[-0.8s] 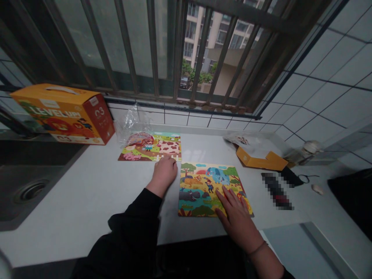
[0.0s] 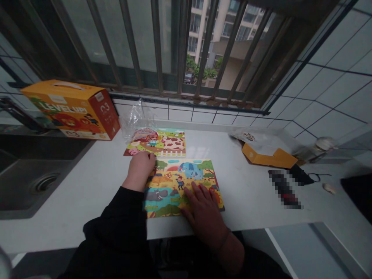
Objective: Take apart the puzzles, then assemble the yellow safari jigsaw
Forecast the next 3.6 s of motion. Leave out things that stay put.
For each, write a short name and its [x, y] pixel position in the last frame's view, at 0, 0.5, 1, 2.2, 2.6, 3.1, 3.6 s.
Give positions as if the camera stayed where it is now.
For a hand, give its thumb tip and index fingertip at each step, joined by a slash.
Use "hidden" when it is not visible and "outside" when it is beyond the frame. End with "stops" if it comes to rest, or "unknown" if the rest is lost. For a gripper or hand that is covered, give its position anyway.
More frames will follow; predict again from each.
left hand: [152, 154]/[152, 160] [153, 155]/[152, 164] [163, 157]/[157, 159] [171, 158]/[168, 156] [170, 153]/[165, 151] [177, 159]/[173, 155] [179, 158]/[172, 155]
right hand: [184, 206]/[185, 188] [210, 155]/[212, 158] [206, 157]/[206, 159] [194, 167]/[195, 158] [193, 169]/[192, 162] [191, 166]/[192, 158] [194, 165]/[193, 161]

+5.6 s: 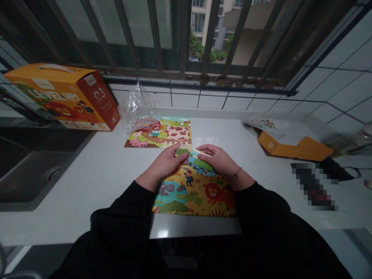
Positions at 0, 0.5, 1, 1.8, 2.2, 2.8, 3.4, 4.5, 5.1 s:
stack of safari puzzle pieces: [200, 159] [198, 158] [194, 152] [194, 153] [195, 157] [196, 155] [194, 158] [196, 157] [197, 156]
left hand: [192, 156]/[189, 153] [198, 165]/[198, 157] [190, 151]/[186, 145] unknown
right hand: [196, 157]/[196, 151] [194, 155]/[198, 150] [195, 154]/[200, 152] [194, 155]/[197, 149] [191, 163]/[190, 155] [193, 158]/[194, 156] [190, 163]/[190, 158] [192, 162]/[192, 153] [193, 160]/[194, 152]

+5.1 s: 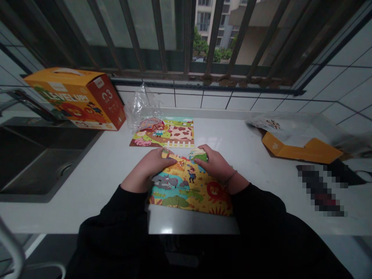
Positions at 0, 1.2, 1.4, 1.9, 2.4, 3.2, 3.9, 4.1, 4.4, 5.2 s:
stack of safari puzzle pieces: [199, 156] [203, 156] [203, 155] [205, 153] [203, 152] [209, 146] [211, 145] [202, 150] [199, 156] [198, 161]
left hand: [177, 162]/[174, 159] [179, 157]/[177, 150] [174, 154]/[169, 146] [184, 150]/[177, 145] [193, 153]/[189, 149] [193, 154]/[189, 159] [191, 157]/[189, 153] [187, 151]/[185, 148] [189, 153]/[188, 150] [179, 179]/[175, 170]
right hand: [195, 160]/[196, 151] [196, 161]/[198, 156] [197, 159]/[199, 154] [200, 151]/[201, 149] [197, 152]/[200, 150] [204, 144]/[208, 140] [208, 142]/[211, 138] [196, 154]/[199, 146] [195, 161]/[195, 148] [192, 168]/[193, 158]

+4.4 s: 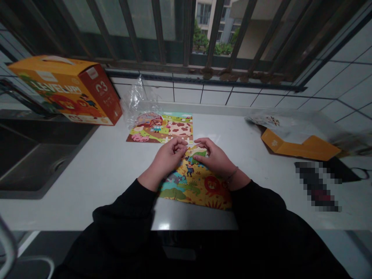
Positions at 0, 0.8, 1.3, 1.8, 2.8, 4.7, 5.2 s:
yellow safari jigsaw puzzle: [195, 184] [195, 184] [195, 184] [194, 183] [197, 183] [199, 175] [198, 180]
stack of safari puzzle pieces: [198, 152] [197, 157] [194, 159] [207, 142] [217, 137] [213, 140] [213, 139]
left hand: [188, 149]/[187, 146] [177, 175]/[174, 166] [184, 157]/[182, 156] [192, 163]/[186, 158] [198, 164]/[195, 157] [196, 164]/[199, 152] [197, 156]/[198, 152]
right hand: [193, 157]/[194, 144] [190, 164]/[192, 154] [190, 169]/[190, 153] [203, 139]/[203, 140] [214, 133]/[212, 136] [209, 136]/[209, 136] [212, 134]/[211, 134]

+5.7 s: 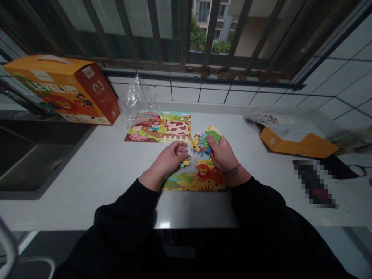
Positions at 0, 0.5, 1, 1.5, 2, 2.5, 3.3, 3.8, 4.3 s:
yellow safari jigsaw puzzle: [196, 178] [196, 178] [196, 178] [197, 176] [198, 177] [192, 170] [186, 168] hidden hidden
stack of safari puzzle pieces: [209, 141] [194, 154] [192, 155] [223, 135] [217, 137] [220, 141] [219, 138] stops
left hand: [188, 156]/[187, 146] [184, 147]/[186, 140] [188, 140]/[192, 141] [203, 157]/[199, 152] [204, 161]/[200, 152] [195, 162]/[188, 152] [196, 152]/[194, 145] unknown
right hand: [206, 135]/[205, 135] [187, 161]/[190, 149] [185, 167]/[182, 146] [215, 132]/[227, 127] [213, 132]/[221, 129] [213, 137]/[220, 134] [217, 133]/[220, 130] [214, 133]/[215, 130] [222, 129]/[217, 128]

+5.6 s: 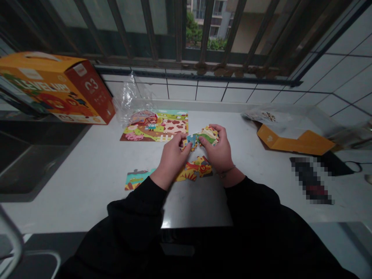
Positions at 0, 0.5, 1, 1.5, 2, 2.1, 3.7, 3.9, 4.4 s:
yellow safari jigsaw puzzle: [183, 173] [183, 173] [183, 173] [183, 173] [183, 173] [183, 173] [183, 173] [183, 173] [159, 177]
stack of safari puzzle pieces: [208, 137] [205, 139] [203, 140] [207, 138] [208, 138] [208, 138] [198, 147] [197, 147] [195, 148]
left hand: [189, 144]/[188, 139] [194, 142]/[194, 138] [194, 146]/[195, 137] [193, 176]/[192, 157] [201, 167]/[197, 162] [203, 168]/[199, 162] unknown
right hand: [200, 137]/[210, 127] [201, 137]/[205, 127] [202, 135]/[202, 130] [200, 140]/[206, 129] [203, 136]/[209, 127] [203, 135]/[208, 127] [193, 151]/[194, 137] [192, 152]/[194, 136] [189, 160]/[192, 142]

